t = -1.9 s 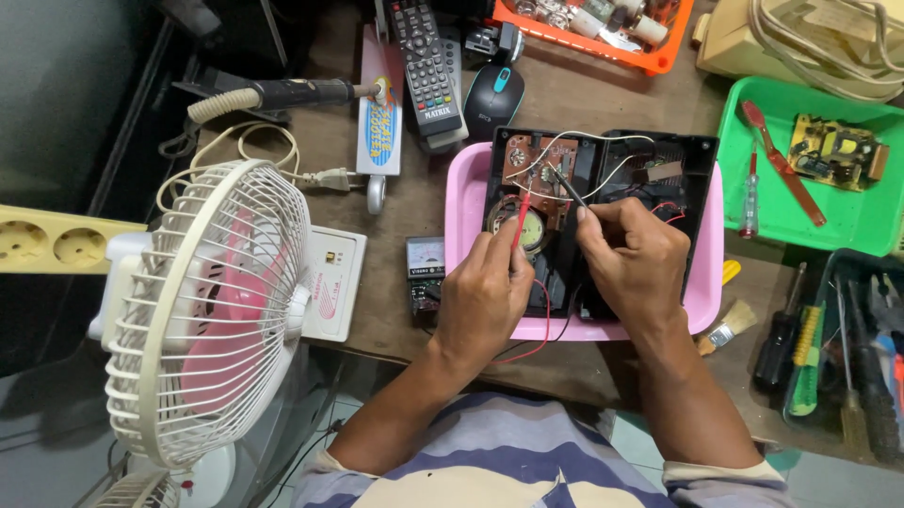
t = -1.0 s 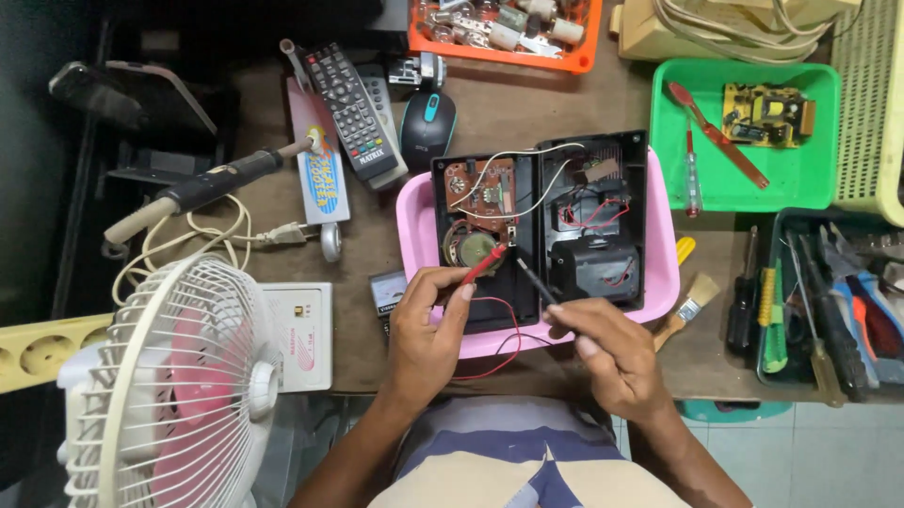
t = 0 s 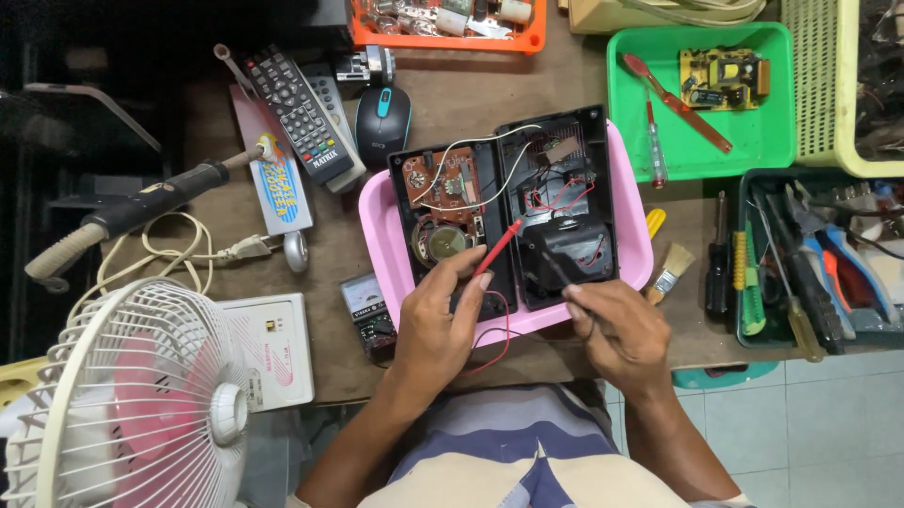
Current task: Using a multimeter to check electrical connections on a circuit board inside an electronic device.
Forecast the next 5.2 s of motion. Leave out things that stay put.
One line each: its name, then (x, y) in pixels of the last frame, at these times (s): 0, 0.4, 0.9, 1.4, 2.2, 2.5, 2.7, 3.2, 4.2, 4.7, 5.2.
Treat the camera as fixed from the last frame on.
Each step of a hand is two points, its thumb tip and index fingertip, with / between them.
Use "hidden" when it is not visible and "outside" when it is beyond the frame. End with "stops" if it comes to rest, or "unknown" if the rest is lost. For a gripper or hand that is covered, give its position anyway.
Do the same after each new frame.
red test probe: (497, 248) (497, 237) (504, 233) (512, 233) (440, 206) (427, 208) (428, 209) (446, 215) (441, 260) (427, 336) (424, 347)
black test probe: (559, 274) (633, 214) (621, 207) (614, 208) (604, 212) (594, 252) (554, 242) hidden hidden hidden hidden
left hand: (484, 277)/(485, 251) (486, 268)/(487, 243) (491, 263)/(492, 239) (497, 262)/(498, 239) (434, 241)/(435, 218) (423, 240)/(422, 217) (422, 241)/(421, 218) (433, 247)/(434, 225) (380, 305)/(348, 276) (380, 308)/(332, 279) (381, 316)/(326, 290)
right hand: (567, 306)/(568, 287) (636, 225)/(639, 214) (627, 217)/(630, 205) (619, 221)/(624, 207) (613, 234)/(617, 223) (613, 270)/(611, 256) (574, 239)/(550, 228) (427, 230)/(426, 226) (432, 267)/(434, 268) (421, 352)/(433, 347) (426, 360)/(432, 353)

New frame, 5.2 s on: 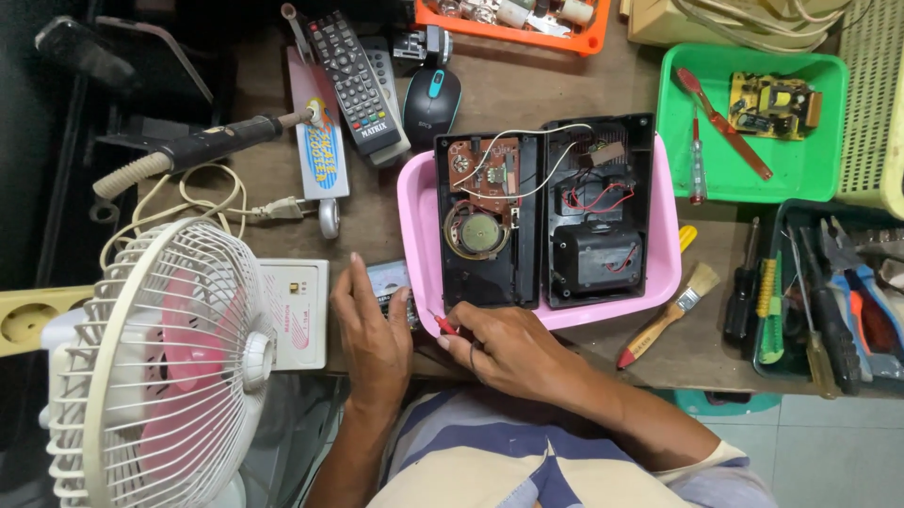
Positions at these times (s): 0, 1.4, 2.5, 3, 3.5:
small black analog multimeter: (393, 294) (526, 324) (672, 290) (683, 299) (737, 320)
left hand: (404, 290)/(355, 256) (514, 327)/(487, 265) (650, 300)/(632, 234) (637, 339)/(633, 253) (589, 384)/(607, 350)
right hand: (446, 338)/(451, 333) (495, 371)/(497, 382) (677, 321)/(614, 278) (606, 318)/(610, 296) (659, 346)/(630, 317)

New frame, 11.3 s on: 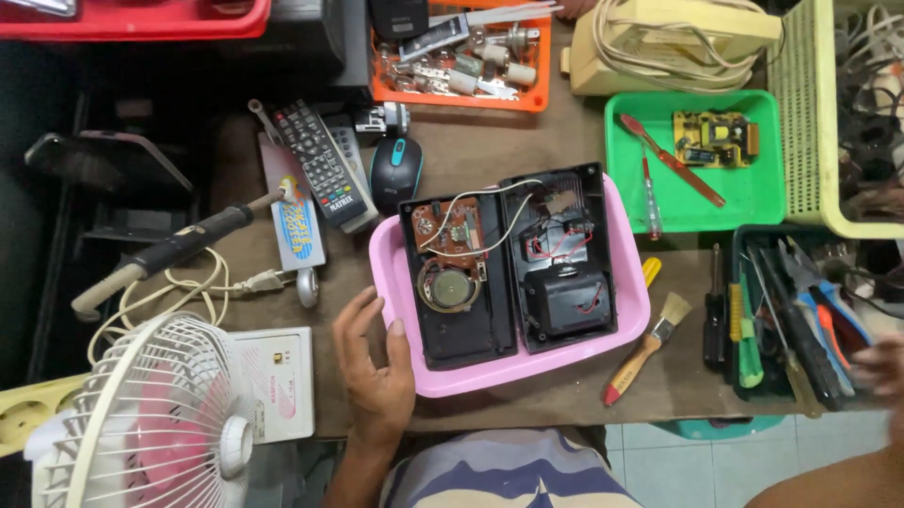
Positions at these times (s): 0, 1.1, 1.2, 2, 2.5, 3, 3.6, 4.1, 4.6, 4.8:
left hand: (394, 324)/(379, 300) (423, 316)/(407, 288) (424, 310)/(408, 283) (392, 326)/(369, 294) (402, 265)/(387, 235) (419, 242)/(395, 201) (401, 251)/(389, 202) (405, 243)/(403, 225) (439, 243)/(354, 213) (393, 247)/(363, 214)
right hand: (885, 341)/(867, 339) (627, 300)/(627, 279) (608, 309)/(616, 281) (640, 291)/(640, 272) (635, 245)/(639, 230) (600, 237)/(606, 218) (609, 228)/(615, 208) (620, 222)/(622, 212) (620, 219)/(619, 222) (619, 219)/(618, 220)

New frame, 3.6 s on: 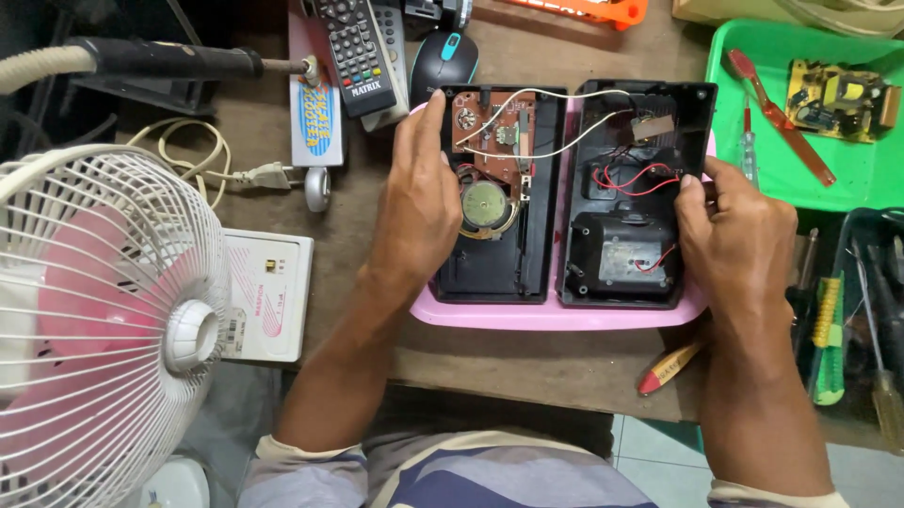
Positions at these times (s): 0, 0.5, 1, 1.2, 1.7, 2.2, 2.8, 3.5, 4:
black radio back cover: (634, 195) (635, 196) (637, 196) (636, 196) (637, 196) (637, 196) (627, 214) (648, 213) (648, 213)
left hand: (438, 159)/(435, 92) (448, 137)/(450, 112) (489, 148)/(393, 66) (433, 140)/(405, 75) (417, 135)/(413, 97) (427, 134)/(425, 94) (463, 168)/(475, 75) (469, 159)/(482, 77) (471, 159)/(483, 79)
right hand: (693, 182)/(704, 159) (715, 169)/(720, 157) (717, 165)/(712, 171) (716, 164)/(711, 167) (738, 160)/(731, 166) (726, 160)/(723, 169) (564, 204)/(592, 104) (531, 216)/(531, 81) (538, 218)/(537, 90)

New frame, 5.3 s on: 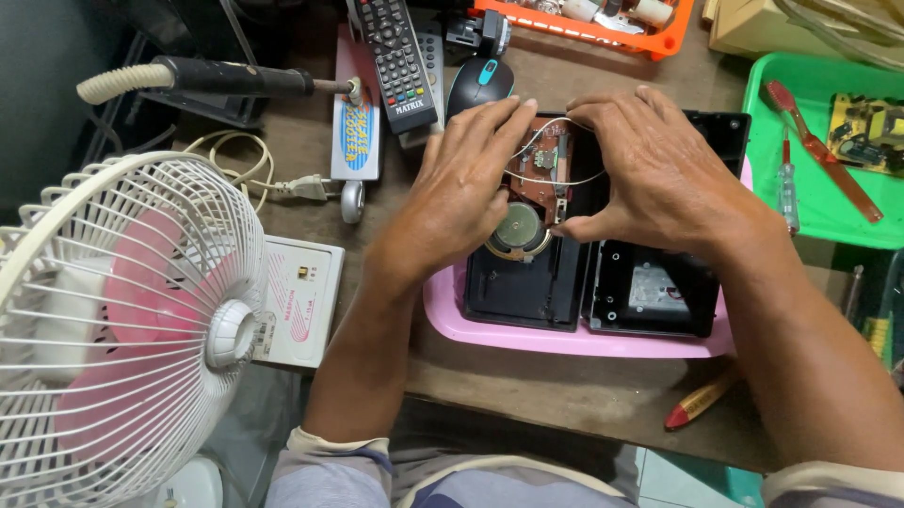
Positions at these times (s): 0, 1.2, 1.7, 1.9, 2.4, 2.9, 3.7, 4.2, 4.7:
brown circuit board: (540, 159) (562, 197) (587, 186) (610, 192) (646, 224) (655, 226) (624, 186) (597, 149) (597, 155)
left hand: (488, 195)/(530, 106) (543, 230)/(594, 96) (577, 241)/(612, 66) (615, 259)/(617, 85) (645, 297)/(655, 139) (600, 298)/(662, 189) (594, 219)/(621, 154) (590, 191)/(610, 121) (592, 209)/(614, 102)
right hand: (567, 231)/(570, 119) (529, 342)/(540, 323) (532, 343)/(542, 328) (564, 333)/(591, 316) (675, 258)/(656, 225) (703, 246)/(677, 220) (704, 174)/(651, 172) (635, 195)/(627, 146) (622, 194)/(627, 182)

